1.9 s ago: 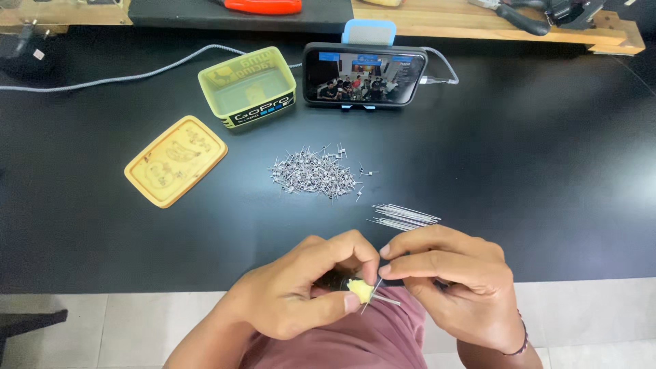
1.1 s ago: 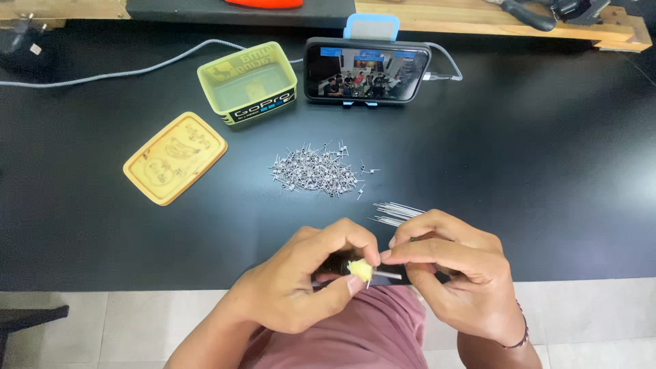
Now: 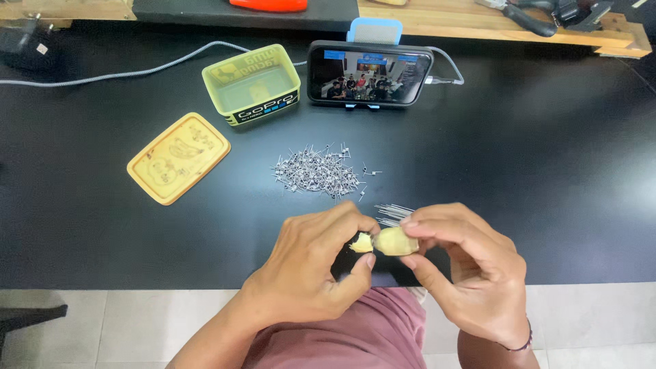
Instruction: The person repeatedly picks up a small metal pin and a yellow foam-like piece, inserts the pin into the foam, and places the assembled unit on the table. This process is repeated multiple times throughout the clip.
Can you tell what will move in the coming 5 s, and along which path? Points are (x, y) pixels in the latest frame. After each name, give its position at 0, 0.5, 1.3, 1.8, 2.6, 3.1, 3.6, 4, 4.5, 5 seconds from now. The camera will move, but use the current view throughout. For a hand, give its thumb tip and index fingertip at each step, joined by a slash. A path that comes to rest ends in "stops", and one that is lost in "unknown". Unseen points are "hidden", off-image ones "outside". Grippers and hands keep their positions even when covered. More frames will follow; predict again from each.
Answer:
dark-handled tool with yellow collar and metal rod: (360, 243) (372, 251) (366, 239) (363, 235) (339, 214) (323, 200) (368, 290) (370, 278) (354, 247) (366, 246)
pale yellow rounded winding tool: (396, 242) (402, 251) (394, 236) (391, 232) (446, 245) (448, 263) (450, 288) (451, 284) (417, 246) (398, 247)
thin metal pin: hidden hidden hidden hidden hidden (394, 229) (383, 294) (381, 287) (377, 251) (377, 249)
left hand: (367, 257)/(371, 239) (371, 257)/(384, 238) (365, 242)/(368, 232) (361, 238)/(364, 228) (280, 204)/(302, 189) (329, 219)/(317, 199) (369, 297)/(375, 283) (371, 289)/(380, 269) (363, 262)/(369, 244) (371, 258)/(375, 240)
right hand: (402, 254)/(406, 230) (416, 229)/(432, 271) (394, 252)/(406, 233) (396, 246)/(407, 226) (420, 232)/(405, 230) (423, 233)/(423, 237) (406, 265)/(394, 281) (401, 263)/(398, 277) (421, 260)/(427, 242) (415, 249)/(414, 250)

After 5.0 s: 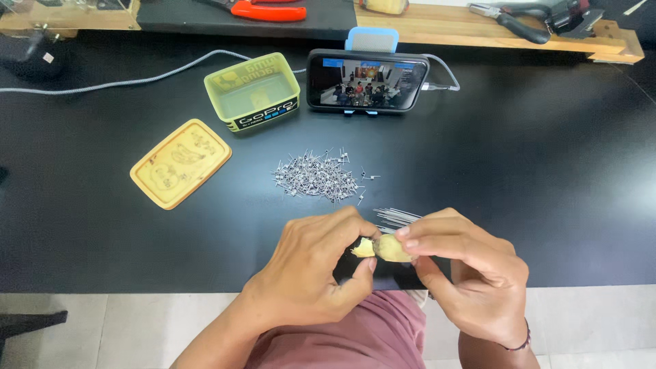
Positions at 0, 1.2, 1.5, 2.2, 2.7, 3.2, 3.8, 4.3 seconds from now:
dark-handled tool with yellow collar and metal rod: (363, 248) (367, 241) (367, 240) (368, 239) (307, 191) (333, 224) (336, 258) (352, 270)
pale yellow rounded winding tool: (395, 248) (396, 239) (400, 241) (399, 236) (429, 244) (459, 252) (439, 243) (472, 264)
thin metal pin: (374, 250) (373, 251) (375, 246) (380, 235) hidden hidden hidden hidden
thin metal pin: hidden hidden hidden hidden (394, 231) (394, 231) (396, 229) (414, 238)
left hand: (368, 259)/(371, 242) (367, 244)/(369, 234) (360, 245)/(396, 229) (371, 244)/(364, 234) (325, 218)/(291, 185) (351, 246)/(333, 216) (346, 281)/(343, 251) (354, 284)/(359, 264)
right hand: (411, 250)/(409, 251) (395, 253)/(405, 238) (418, 215)/(400, 258) (403, 240)/(402, 228) (415, 242)/(414, 237) (430, 236)/(427, 238) (414, 224)/(413, 227) (431, 242)/(423, 242)

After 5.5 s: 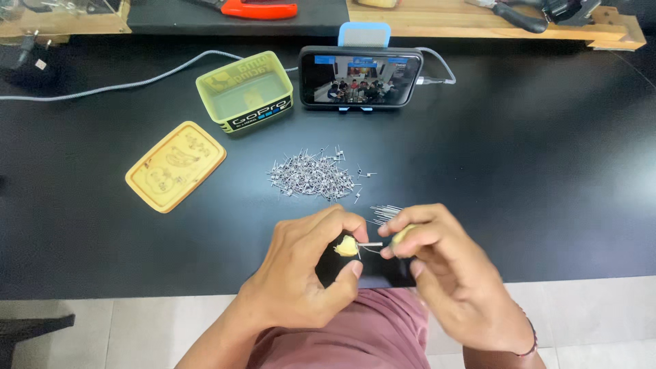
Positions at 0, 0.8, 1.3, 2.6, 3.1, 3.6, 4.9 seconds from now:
dark-handled tool with yellow collar and metal rod: (346, 246) (358, 247) (373, 252) (370, 241) (343, 214) (320, 201) (354, 257)
pale yellow rounded winding tool: (404, 238) (389, 245) (396, 247) (394, 237) (428, 219) hidden (442, 279)
thin metal pin: (367, 250) (374, 255) hidden (377, 237) hidden hidden hidden
thin metal pin: hidden hidden hidden hidden hidden (393, 225) (369, 262)
left hand: (354, 264)/(359, 241) (363, 257)/(365, 244) (364, 258)/(392, 229) (357, 229)/(363, 235) (339, 219)/(330, 217) (320, 210)/(315, 199) (356, 269)/(371, 252)
right hand: (423, 260)/(399, 256) (401, 250)/(398, 244) (415, 234)/(391, 221) (411, 215)/(429, 257) (427, 225)/(413, 210) (420, 231)/(418, 236) (392, 265)/(381, 265)

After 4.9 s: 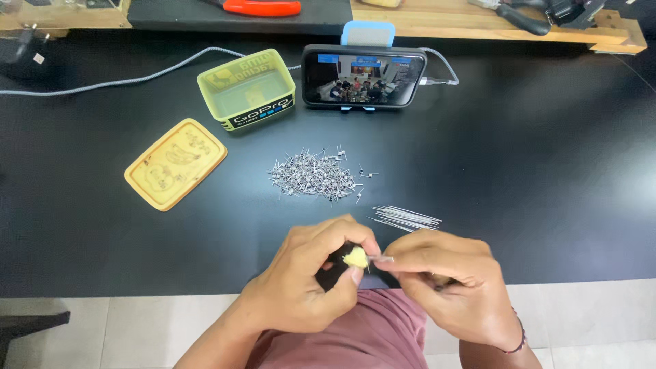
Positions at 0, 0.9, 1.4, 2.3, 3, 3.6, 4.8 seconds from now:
dark-handled tool with yellow collar and metal rod: (355, 257) (359, 245) (374, 250) hidden (360, 238) (319, 191) (366, 291)
pale yellow rounded winding tool: (443, 280) (389, 243) (398, 244) (396, 241) (392, 233) hidden (446, 251)
thin metal pin: (370, 262) (372, 251) hidden hidden (372, 236) hidden hidden
thin metal pin: hidden hidden hidden hidden hidden (390, 225) (393, 274)
left hand: (356, 269)/(372, 252) (364, 254)/(367, 241) (369, 258)/(397, 227) (353, 248)/(393, 227) (359, 247)/(358, 231) (311, 202)/(312, 191) (364, 300)/(371, 283)
right hand: (392, 265)/(381, 265) (402, 248)/(400, 244) (415, 230)/(389, 229) (413, 215)/(408, 257) (396, 243)/(396, 223) (417, 232)/(414, 235) (411, 251)/(392, 271)

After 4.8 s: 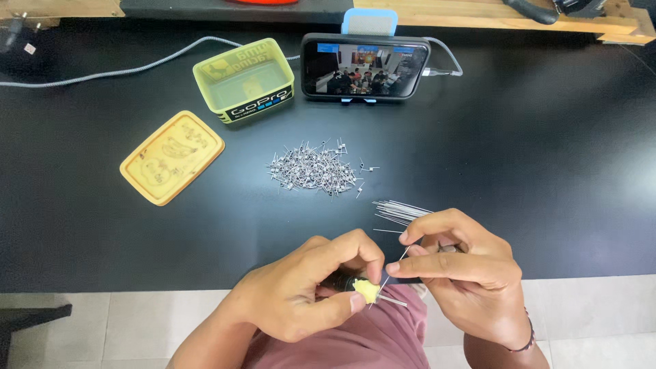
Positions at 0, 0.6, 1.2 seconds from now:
dark-handled tool with yellow collar and metal rod: (365, 290) (351, 246) (366, 243)
pale yellow rounded winding tool: (447, 249) (420, 235) (396, 242)
thin metal pin: (393, 272) (373, 252) (378, 243)
left hand: (363, 299)/(370, 281) (362, 257)/(364, 243) (371, 252)/(375, 237)
right hand: (411, 249)/(392, 269) (427, 248)/(426, 249) (411, 246)/(404, 247)

